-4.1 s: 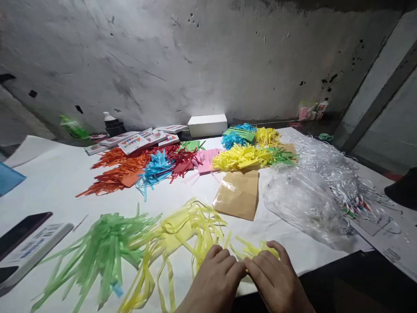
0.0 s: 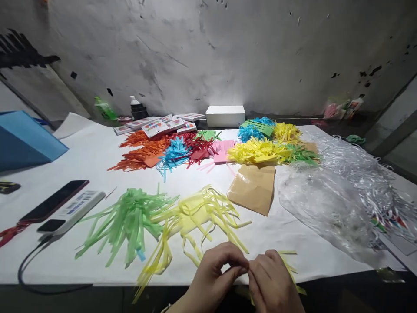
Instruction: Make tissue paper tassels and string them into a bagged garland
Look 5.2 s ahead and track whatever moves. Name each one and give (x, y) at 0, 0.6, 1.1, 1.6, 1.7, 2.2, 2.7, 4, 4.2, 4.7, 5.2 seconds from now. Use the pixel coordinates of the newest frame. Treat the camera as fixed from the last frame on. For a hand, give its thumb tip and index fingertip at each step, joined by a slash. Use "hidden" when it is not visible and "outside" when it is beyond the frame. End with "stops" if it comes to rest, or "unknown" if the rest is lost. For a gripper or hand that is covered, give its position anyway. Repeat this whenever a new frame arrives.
yellow tissue paper tassel: (250, 287) (236, 294) (226, 293) (132, 227) (114, 210) stops
yellow fringed tissue sheet: (194, 214) (194, 214) (194, 214) (194, 214) (194, 214) (199, 227) (222, 246) (212, 249) (214, 251) (205, 255) (214, 249)
left hand: (247, 269)/(249, 271) (228, 271)/(236, 271) (219, 279)/(227, 278) (106, 203)/(111, 194) (116, 196)/(114, 186) (163, 228)/(173, 226) (218, 260)/(224, 247) (203, 256)/(212, 260) (207, 261)/(217, 261) (174, 271)/(187, 250) (198, 244)/(202, 250)
right hand: (254, 270)/(248, 281) (243, 279)/(235, 284) (238, 278)/(232, 291) unknown

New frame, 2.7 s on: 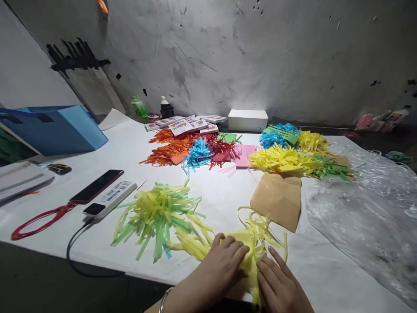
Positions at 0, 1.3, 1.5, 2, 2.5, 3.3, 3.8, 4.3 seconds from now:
yellow fringed tissue sheet: (248, 256) (240, 258) (243, 261) (231, 262) (239, 257) (236, 261) (235, 260) (233, 264)
left hand: (243, 271)/(249, 257) (231, 264)/(240, 270) (236, 270)/(245, 273) (200, 273)/(212, 253) (222, 249)/(226, 255) (227, 259)/(232, 271) (219, 254)/(223, 258) (224, 261)/(232, 266)
right hand: (265, 276)/(254, 277) (333, 261)/(330, 246) (285, 280)/(271, 257) (253, 284)/(241, 273) (254, 256)/(250, 256) (248, 270)/(239, 272) (248, 250)/(248, 258) (239, 265)/(237, 269)

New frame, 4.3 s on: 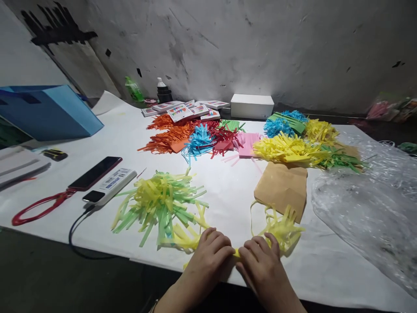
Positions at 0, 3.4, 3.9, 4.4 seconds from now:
yellow fringed tissue sheet: (237, 253) hidden hidden (355, 291)
left hand: (228, 249)/(235, 255) (351, 209)/(345, 204) (354, 211)/(348, 206) (368, 276)/(342, 272)

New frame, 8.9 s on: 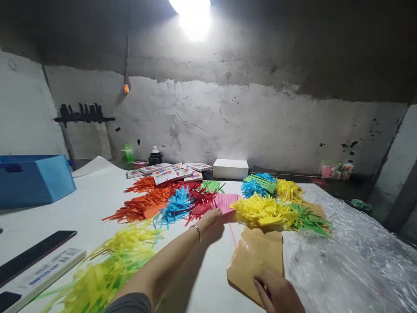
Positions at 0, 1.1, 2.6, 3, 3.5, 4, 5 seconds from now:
stack of pink fringed tissue: (225, 204) (223, 277) (209, 284) (194, 253) (219, 182) (226, 205) (226, 205)
pink fringed tissue sheet: hidden hidden outside (268, 310) outside outside outside
left hand: (226, 215)/(226, 211) (211, 274)/(221, 278) (210, 293)/(225, 286) (181, 243)/(177, 242) (216, 177)/(215, 175) outside outside
right hand: (253, 276)/(250, 286) (220, 289)/(208, 281) (230, 285)/(220, 291) (294, 282)/(288, 281) unknown

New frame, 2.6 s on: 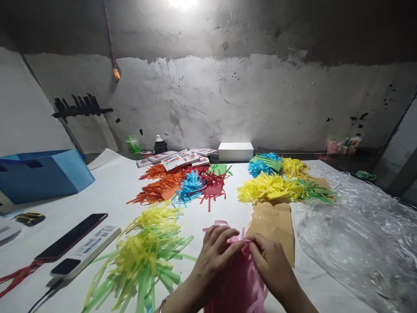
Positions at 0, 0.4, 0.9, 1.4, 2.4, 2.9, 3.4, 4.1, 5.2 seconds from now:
stack of pink fringed tissue: (228, 243) (212, 222) (226, 163) (235, 183) stops
pink fringed tissue sheet: (246, 278) (280, 258) (283, 265) (286, 274) (313, 292) (244, 294) (246, 306) (255, 305) (240, 303)
left hand: (232, 248)/(244, 242) (202, 213)/(198, 212) (224, 158)/(222, 156) (283, 262)/(288, 266) outside (201, 276)/(204, 258) (211, 312)/outside outside (178, 267)/(184, 261)
right hand: (249, 241)/(240, 246) (302, 237)/(297, 237) unknown

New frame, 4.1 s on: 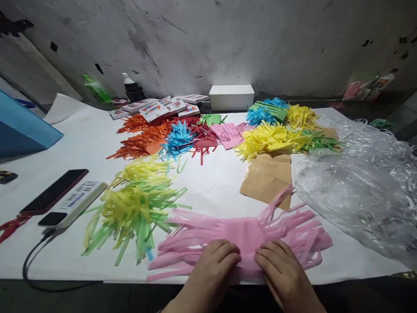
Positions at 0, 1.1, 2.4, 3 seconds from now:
pink fringed tissue sheet: (246, 243) (232, 242) (242, 247) (243, 248)
left hand: (230, 263)/(241, 262) (166, 218)/(174, 211) (230, 240)/(233, 237) (223, 241)/(225, 245)
right hand: (269, 264)/(255, 261) (258, 244)/(247, 246) (248, 244)/(246, 248) (263, 238)/(261, 245)

